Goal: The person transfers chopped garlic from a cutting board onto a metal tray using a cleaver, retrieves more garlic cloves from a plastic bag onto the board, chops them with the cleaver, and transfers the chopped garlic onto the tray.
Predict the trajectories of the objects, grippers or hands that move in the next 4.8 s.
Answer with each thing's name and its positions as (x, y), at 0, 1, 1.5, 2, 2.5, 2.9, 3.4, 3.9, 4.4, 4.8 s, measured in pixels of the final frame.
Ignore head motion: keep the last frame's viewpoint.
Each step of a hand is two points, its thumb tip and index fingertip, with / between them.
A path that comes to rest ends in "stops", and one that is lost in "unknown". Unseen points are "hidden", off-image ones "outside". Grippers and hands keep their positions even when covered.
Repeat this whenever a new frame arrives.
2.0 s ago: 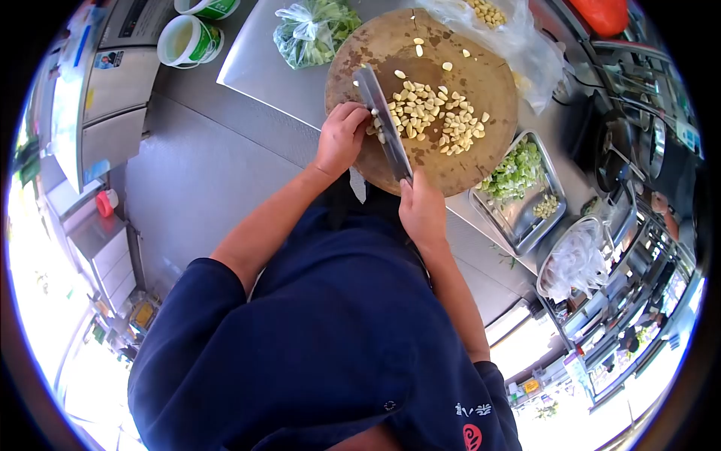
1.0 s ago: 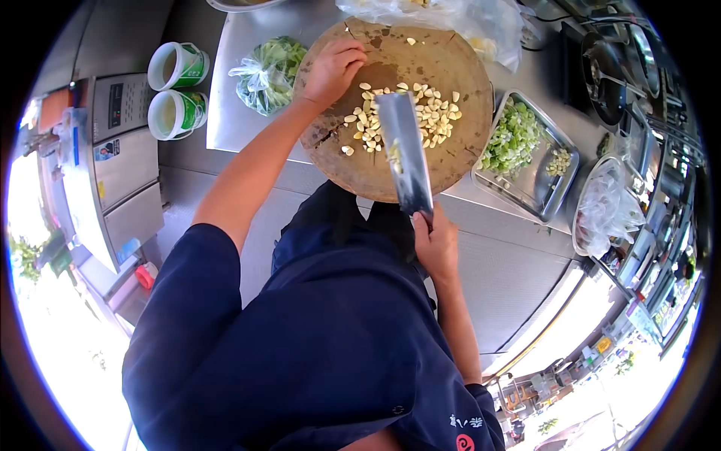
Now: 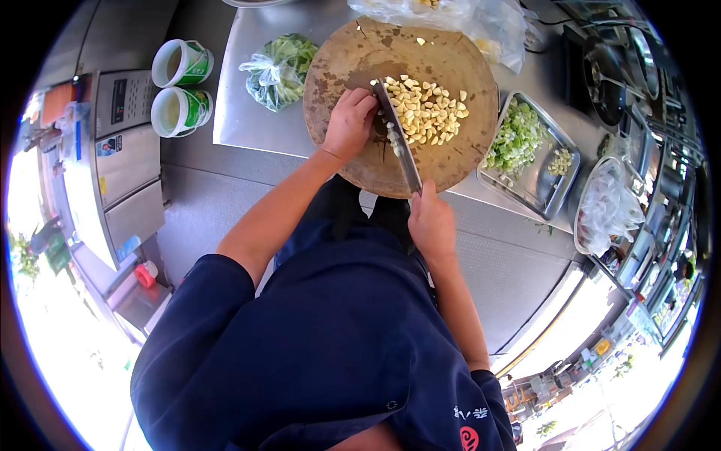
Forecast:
steel cleaver with wooden handle: (400, 141) (491, 151) (448, 152) (429, 159) (496, 183) (552, 215) (538, 249) (503, 156) (503, 140) (450, 108)
large pile of chopped garlic: (426, 110) (426, 110) (418, 108) (417, 118) (495, 149) (556, 176) (555, 168) stops
small pile of chopped garlic: hidden hidden (404, 82) (404, 82) (404, 82) (404, 82) (404, 82) (404, 82) (429, 84) (420, 85)
left hand: (371, 109)/(375, 103) (418, 97)/(430, 95) (432, 130)/(398, 97) (442, 142)/(418, 109) (523, 181)/(526, 150) (567, 197)/(568, 172) (585, 159)/(582, 158) (415, 109)/(399, 88) (439, 88)/(439, 56) (437, 89)/(416, 57)
right hand: (417, 195)/(421, 195) (481, 187)/(483, 194) (449, 191)/(451, 192) (423, 197)/(424, 199) (485, 222)/(482, 223) (537, 227)/(537, 233) (530, 276)/(528, 279) (500, 194)/(500, 194) (493, 175)/(495, 182) (455, 150)/(460, 154)

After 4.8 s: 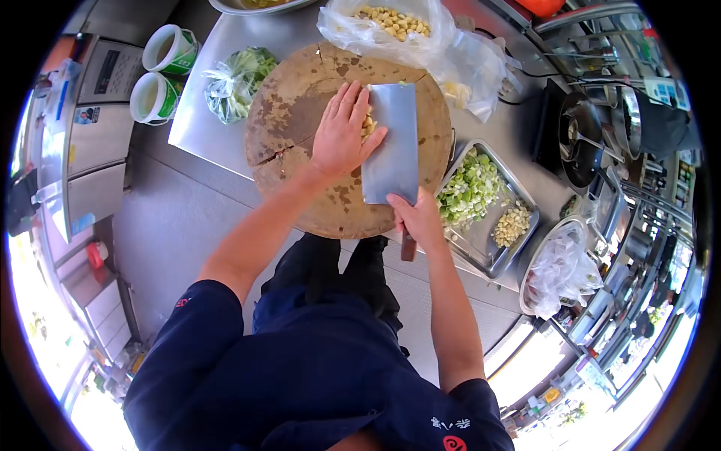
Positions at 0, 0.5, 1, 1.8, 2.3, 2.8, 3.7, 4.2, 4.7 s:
steel cleaver with wooden handle: (392, 150) (452, 222) (490, 298) (418, 195) (378, 156) (380, 156) (366, 125) stops
small pile of chopped garlic: (368, 122) (452, 196) hidden hidden hidden hidden hidden hidden hidden
clear plastic bag of garlic cloves: (386, 27) (386, 27) (386, 27) (386, 27) (390, 23) (388, 15) (379, 3) outside (387, 10)
left hand: (380, 128)/(364, 90) (482, 200)/(488, 176) (541, 232)/(534, 228) (403, 16)/(390, 28) (391, 50)/(414, 39) (390, 27)/(397, 15) (354, 25)/(357, 23) (376, 24)/(360, 21) (371, 21)/(372, 16)
right hand: (390, 196)/(396, 201) (427, 258)/(428, 262) (476, 325)/(473, 329) (418, 251)/(423, 239) (381, 225)/(389, 193) (386, 223)/(396, 188) outside (428, 6)/outside (450, 68)/(465, 35)

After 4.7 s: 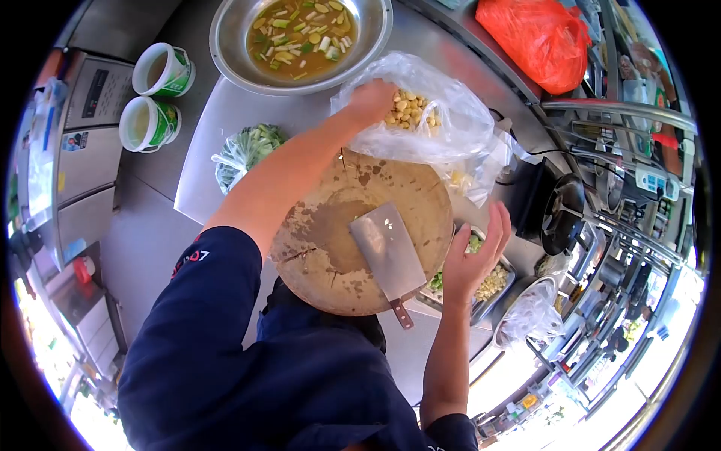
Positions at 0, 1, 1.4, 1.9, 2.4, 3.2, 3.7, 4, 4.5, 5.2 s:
steel cleaver with wooden handle: (389, 255) (407, 295) (409, 288) (404, 294) (385, 276) (386, 284) (382, 289) (376, 280) (376, 290) (371, 289)
handful of garlic cloves: hidden (366, 237) (370, 255) (378, 251) (373, 254) (366, 259) (367, 259) (364, 259) (361, 263) (364, 257)
clear plastic bag of garlic cloves: (413, 110) (416, 173) stops
left hand: (389, 104)/(390, 95) (373, 254)/(373, 247) (371, 270)/(378, 246) (373, 258)/(379, 251) (373, 251)/(378, 245) (366, 247)/(366, 245) (360, 253)/(360, 251) (357, 251)/(358, 248) (352, 259)/(356, 257) (344, 260)/(347, 257)
right hand: (470, 226)/(492, 202) (399, 339)/(400, 337) (406, 324)/(413, 312) (397, 335)/(402, 330) (384, 320)/(390, 316) (390, 326)/(397, 321) (389, 331)/(395, 325) (383, 323)/(389, 317) (382, 330)/(388, 325) (382, 331)/(388, 327)

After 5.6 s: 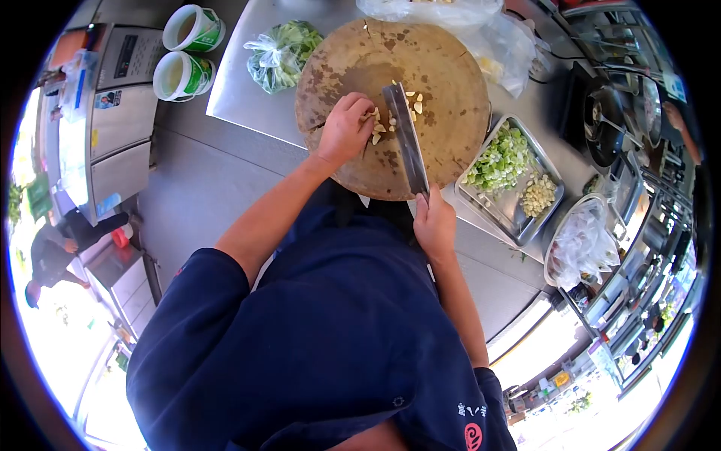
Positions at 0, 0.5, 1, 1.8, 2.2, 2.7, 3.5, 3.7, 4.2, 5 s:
steel cleaver with wooden handle: (409, 144) (393, 144) (391, 154) (383, 149) (384, 147) (397, 153) stops
left hand: (370, 118)/(371, 109) (367, 121)/(367, 115) (359, 127)/(360, 121) (352, 127)/(352, 120) (359, 147)/(351, 128) (365, 147)/(359, 140) (371, 152)/(365, 143) (370, 153)/(362, 141) (370, 153)/(360, 139) (369, 152)/(364, 145)
right hand: (418, 194)/(423, 190) (411, 195)/(416, 190) (415, 206)/(420, 203) (406, 197)/(411, 194) (406, 197)/(413, 194) (431, 192)/(434, 180) stops

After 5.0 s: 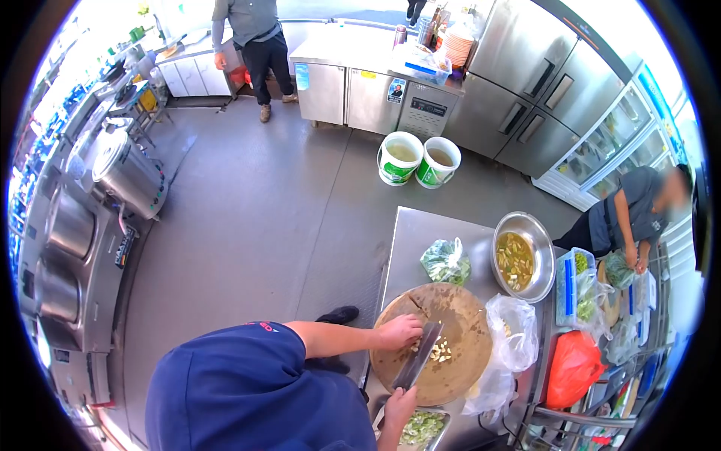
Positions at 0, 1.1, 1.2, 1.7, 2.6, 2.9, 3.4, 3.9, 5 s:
steel cleaver with wooden handle: (417, 360) (412, 354) (414, 356) (413, 358) (410, 352) (415, 351) (407, 345) (428, 358) (423, 365)
left hand: (414, 341)/(419, 336) (413, 333)/(419, 333) (413, 334)/(419, 333) (412, 333)/(417, 331) (408, 333)/(415, 332) (409, 330)/(415, 329) (410, 329)/(415, 328) (442, 311)/(454, 331) (434, 359)/(451, 340)
right hand: (398, 389)/(408, 386) (395, 385)/(399, 385) (397, 387)/(401, 386) (395, 387)/(398, 387) (389, 379)/(392, 381) (395, 380)/(399, 382) (389, 376)/(393, 377) (407, 377)/(403, 375) (400, 377)/(397, 381)

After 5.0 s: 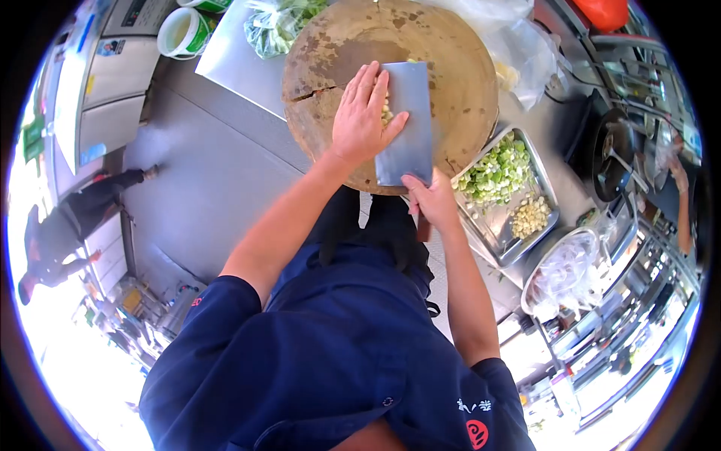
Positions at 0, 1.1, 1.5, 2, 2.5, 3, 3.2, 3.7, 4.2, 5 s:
steel cleaver with wooden handle: (408, 131) (513, 269) (494, 287) (492, 293) (495, 286) (496, 288) (497, 286) (482, 242) (429, 159) (431, 151)
clear plastic bag of garlic cloves: (482, 9) (482, 9) (482, 9) (482, 9) (482, 9) (482, 9) (482, 9) (482, 9) (482, 9) outside
left hand: (404, 114)/(386, 74) (554, 232)/(554, 226) (559, 223)/(566, 218) (527, 236)/(547, 236) (526, 216)/(532, 214) (530, 215)/(533, 213) (542, 205)/(542, 204) (553, 105)/(550, 98) outside outside
right hand: (403, 176)/(409, 180) (494, 290)/(490, 294) (476, 313)/(473, 313) (475, 315)/(472, 316) (478, 310)/(473, 311) (480, 311)/(474, 312) (480, 310)/(475, 311) (473, 285)/(472, 282) (421, 201)/(422, 201) (411, 184)/(417, 188)

